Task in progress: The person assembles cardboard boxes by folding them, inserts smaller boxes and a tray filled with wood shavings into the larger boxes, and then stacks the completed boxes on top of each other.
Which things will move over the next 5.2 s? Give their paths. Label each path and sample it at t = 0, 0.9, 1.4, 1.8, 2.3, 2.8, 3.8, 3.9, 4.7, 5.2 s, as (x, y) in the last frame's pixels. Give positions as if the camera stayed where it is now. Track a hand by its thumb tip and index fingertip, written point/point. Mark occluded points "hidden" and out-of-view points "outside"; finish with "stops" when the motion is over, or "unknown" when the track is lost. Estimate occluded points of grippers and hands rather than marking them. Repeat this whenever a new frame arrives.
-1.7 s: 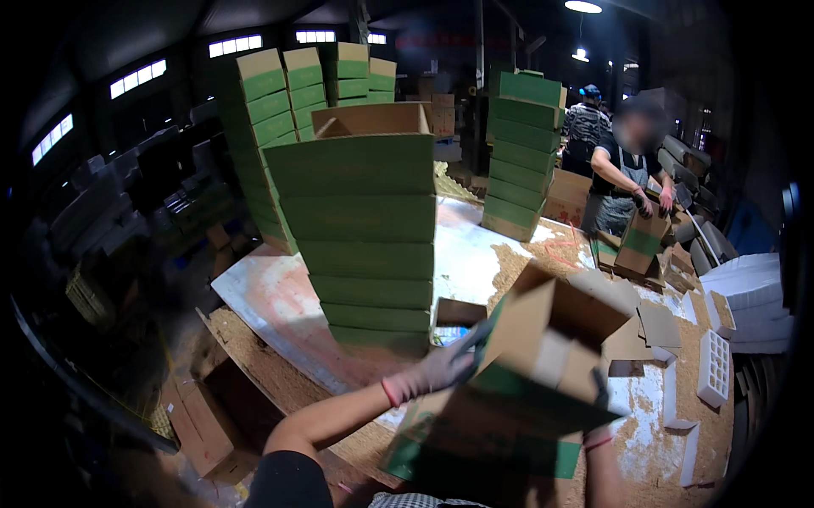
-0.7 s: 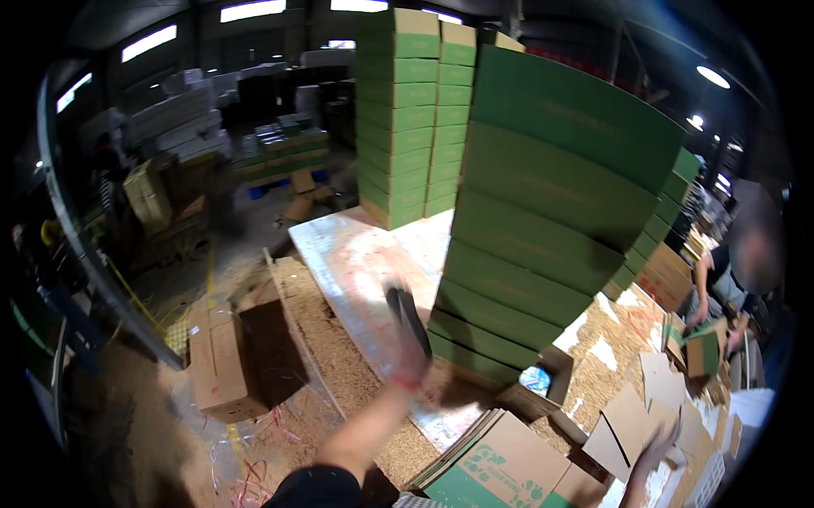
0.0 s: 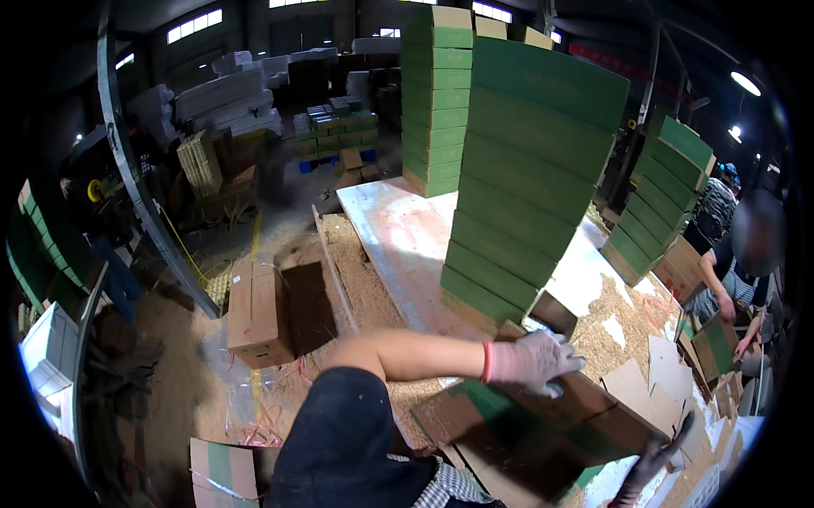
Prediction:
green and brown cardboard box: (566, 419) (546, 430) (577, 424) (538, 433) (512, 432) (510, 422) (578, 437) (585, 438) (535, 421) (526, 416)
white foam tray of wood shavings: hidden hidden hidden hidden (615, 407) (601, 421) (656, 482) (645, 476) (516, 422) (507, 422)
grey-brown cardboard sheet: (606, 428) (606, 428) (606, 428) (606, 428) (606, 476) (600, 495) (600, 495) (600, 495) (600, 495) (608, 467)
brown cardboard sheet: (632, 391) (632, 391) (632, 391) (632, 391) (643, 464) (641, 477) stops
left hand: (556, 398)/(581, 358) outside/(585, 505) (529, 396)/(563, 368) (505, 381)/(533, 363) (500, 372)/(518, 356) (517, 368)/(514, 362) (561, 388)/(582, 378) (572, 392)/(596, 381) (530, 358)/(545, 349) (530, 364)/(529, 357)
right hand: (640, 441)/(669, 418) (613, 426)/(635, 401) (568, 499)/(565, 484) (511, 421)/(517, 412) (621, 437)/(642, 425) (628, 380)/(631, 383) unknown

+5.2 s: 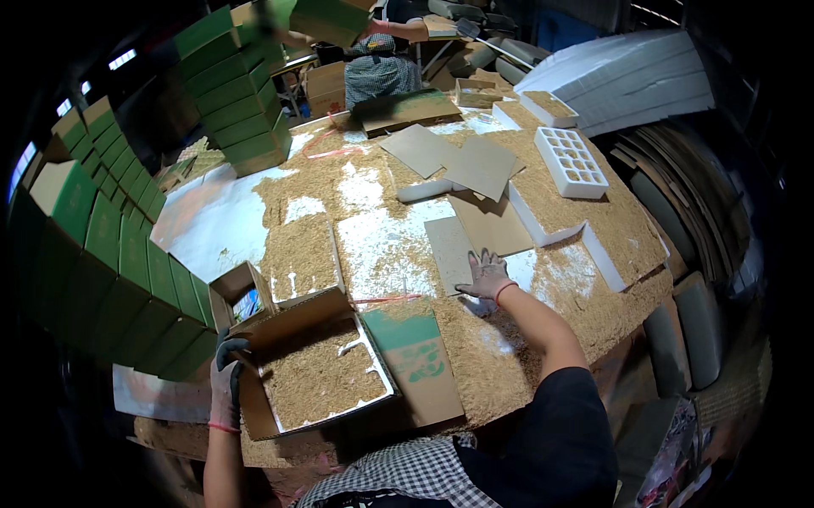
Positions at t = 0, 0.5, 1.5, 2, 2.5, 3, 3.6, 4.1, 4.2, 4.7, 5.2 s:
green and brown cardboard box: (401, 362) (401, 362) (401, 362) (401, 362) (401, 362) (401, 362) (401, 362) (352, 352) (304, 334) (285, 386) (344, 423)
grey-brown cardboard sheet: (455, 254) (462, 250) (456, 254) (325, 359) (343, 369) hidden hidden hidden hidden hidden hidden
left hand: (244, 360)/(246, 348) (243, 363)/(247, 351) (250, 358)/(256, 338) (232, 359)/(215, 330) (302, 390)/(266, 362) unknown
right hand: (458, 287)/(476, 256) (440, 283)/(467, 263) (466, 244)/(461, 226) (361, 382)/(339, 378) (384, 346)/(391, 321) (194, 51)/(193, 60) (176, 146)/(185, 136) (455, 274)/(459, 249) (447, 244)/(452, 216) (377, 339)/(373, 310) (341, 330)/(315, 301)

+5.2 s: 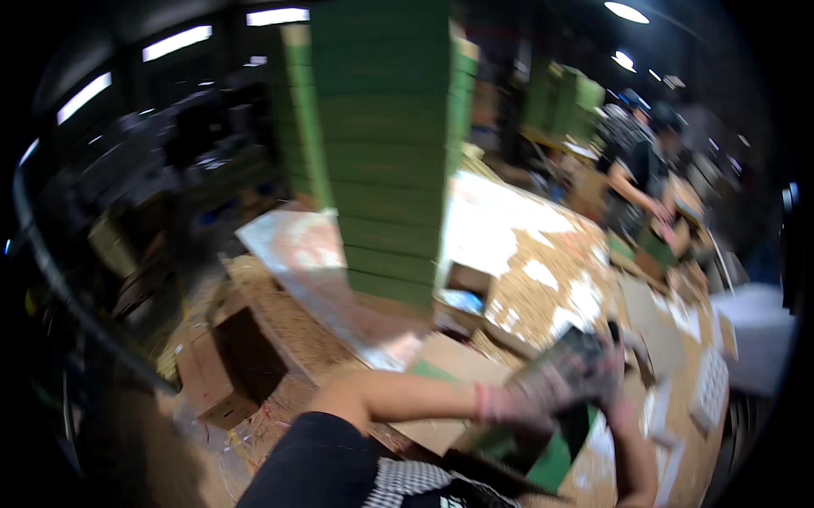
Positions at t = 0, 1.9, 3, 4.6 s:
green and brown cardboard box: (534, 425) (527, 415) (480, 386) (530, 371)
white foam tray of wood shavings: (521, 311) (521, 311) (521, 311) (591, 372)
left hand: (554, 409)/(588, 362) (526, 470)/(559, 455) (420, 361)/(430, 331) (503, 338)/(523, 320)
right hand: (575, 371)/(579, 344) (612, 324)/(638, 297) (459, 392)/(442, 351) (643, 390)/(644, 373)

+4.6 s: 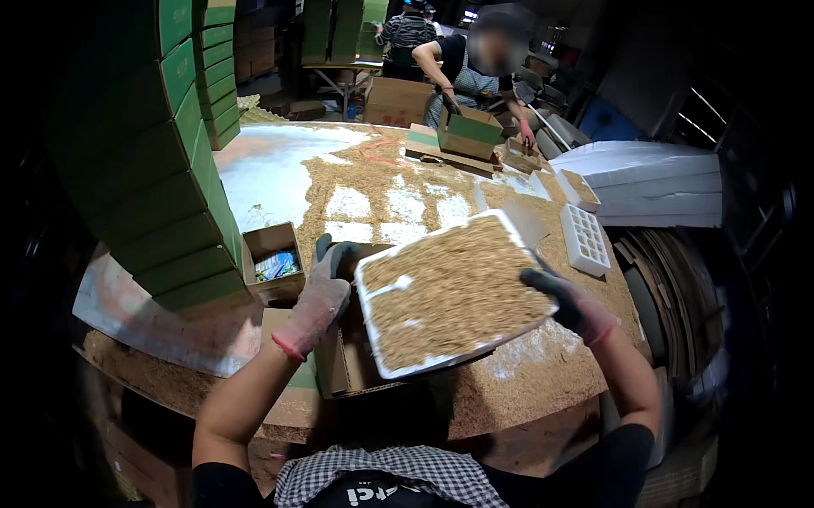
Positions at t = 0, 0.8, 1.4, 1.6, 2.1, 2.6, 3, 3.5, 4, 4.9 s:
green and brown cardboard box: (121, 102) (121, 102) (121, 102) (121, 102) (121, 102) (121, 102) (121, 102) (121, 102) (190, 82) hidden
green and brown cardboard box: (369, 330) (339, 342) (335, 357) (334, 353) (340, 344) (366, 234) outside hidden hidden hidden
white foam tray of wood shavings: (452, 295) (347, 361) (337, 369) (385, 331) hidden hidden hidden hidden hidden hidden
grey-brown cardboard sheet: (521, 222) (521, 222) (487, 189) (327, 311) (347, 345) hidden hidden hidden hidden hidden
stack of green cardboard boxes: (159, 203) (159, 203) (159, 203) (159, 203) (159, 203) (159, 203) (159, 203) (159, 203) (171, 188) (221, 171)
left hand: (337, 288)/(351, 257) (256, 289)/(255, 269) (273, 343)/(259, 290) (263, 334)/(258, 293) (301, 369)/(271, 339) (260, 252)/(260, 215) unknown
right hand: (529, 286)/(522, 261) (447, 243)/(475, 231) (494, 270)/(497, 242) (371, 366)/(344, 362) (377, 350)/(363, 319) (410, 250)/(391, 247) unknown

